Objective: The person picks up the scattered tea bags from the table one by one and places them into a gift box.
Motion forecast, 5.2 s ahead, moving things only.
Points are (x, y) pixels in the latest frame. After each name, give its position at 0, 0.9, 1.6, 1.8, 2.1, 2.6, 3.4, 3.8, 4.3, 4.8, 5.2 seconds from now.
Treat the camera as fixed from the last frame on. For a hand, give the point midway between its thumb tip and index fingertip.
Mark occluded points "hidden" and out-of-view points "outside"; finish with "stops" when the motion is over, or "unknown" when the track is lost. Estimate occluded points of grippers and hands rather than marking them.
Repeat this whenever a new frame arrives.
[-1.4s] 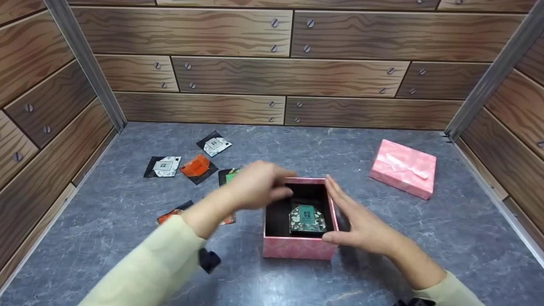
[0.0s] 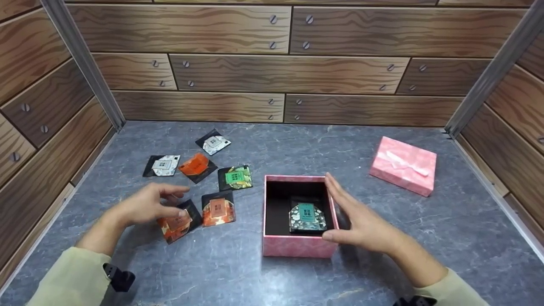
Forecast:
red-brown and black tea bag: (179, 223) (179, 223) (180, 219) (180, 217) (180, 216) (174, 205) (201, 174) (234, 173) (277, 183) (296, 197) (301, 204)
left hand: (199, 203) (196, 215) (197, 215) (197, 212) (196, 206) (190, 198) (210, 169) (237, 171) (276, 184) (297, 197) (305, 205)

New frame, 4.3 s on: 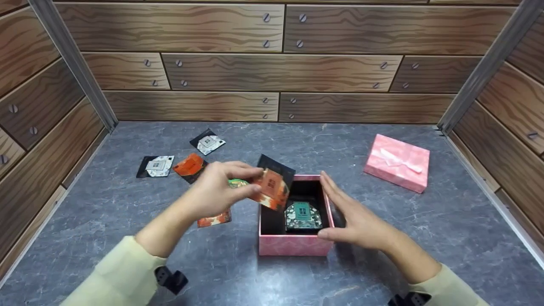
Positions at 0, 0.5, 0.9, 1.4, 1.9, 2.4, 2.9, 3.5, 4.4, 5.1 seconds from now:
red-brown and black tea bag: (272, 183) (291, 196) (296, 204) (298, 207) (302, 212) stops
left hand: (271, 183) (292, 196) (301, 204) (303, 215) (301, 220) (299, 221) (299, 220) (302, 197) (177, 148) (153, 162)

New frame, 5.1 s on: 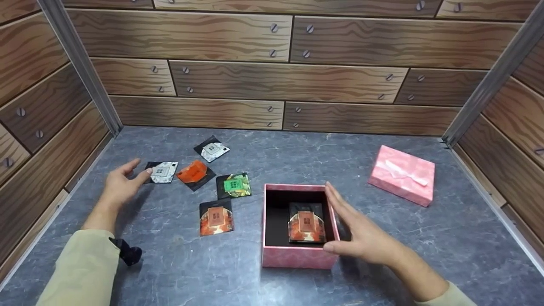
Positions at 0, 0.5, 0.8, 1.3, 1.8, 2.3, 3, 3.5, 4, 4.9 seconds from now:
white and black tea bag: (161, 173) (161, 173) (159, 172) (160, 171) (158, 172) (158, 177) (154, 174) (172, 159) (218, 158) (279, 184)
left hand: (157, 168) (161, 172) (165, 174) (167, 175) (166, 176) (167, 180) (160, 175) (177, 158) (222, 156) (282, 182)

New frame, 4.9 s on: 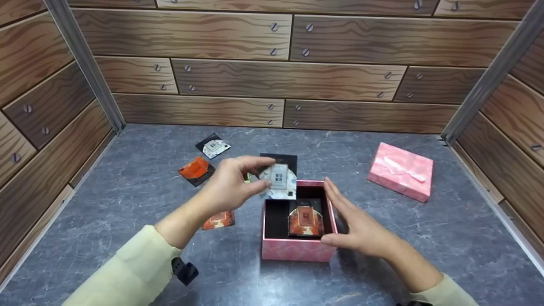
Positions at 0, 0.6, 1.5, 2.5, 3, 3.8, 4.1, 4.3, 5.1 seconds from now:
white and black tea bag: (278, 177) (298, 205) (307, 212) stops
left hand: (282, 176) (304, 202) (314, 213) (306, 219) (315, 208) (235, 154) (210, 151) (198, 153) (199, 168)

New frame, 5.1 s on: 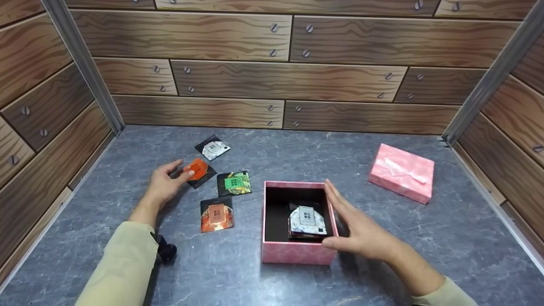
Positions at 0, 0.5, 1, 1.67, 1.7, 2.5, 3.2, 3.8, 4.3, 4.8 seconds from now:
bright orange tea bag: (198, 173) (197, 172) (196, 172) (193, 170) (192, 170) (188, 166) (203, 148) (247, 153) (278, 178) (297, 191)
left hand: (199, 169) (202, 174) (202, 175) (200, 175) (200, 175) (193, 168) (204, 152) (247, 155) (282, 177) (300, 191)

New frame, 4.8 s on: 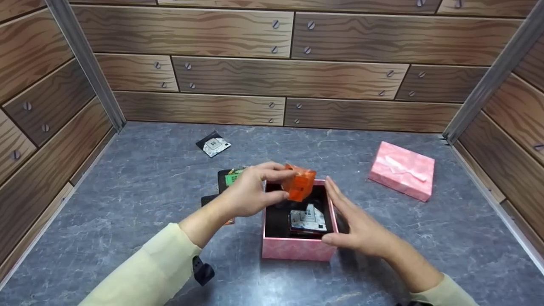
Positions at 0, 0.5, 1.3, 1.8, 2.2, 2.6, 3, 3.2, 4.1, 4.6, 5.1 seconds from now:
bright orange tea bag: (298, 186) (307, 198) (308, 207) (309, 211) stops
left hand: (300, 188) (310, 199) (308, 211) (304, 218) (303, 218) (307, 220) (309, 217) (311, 216) (261, 169) (228, 194) (226, 206)

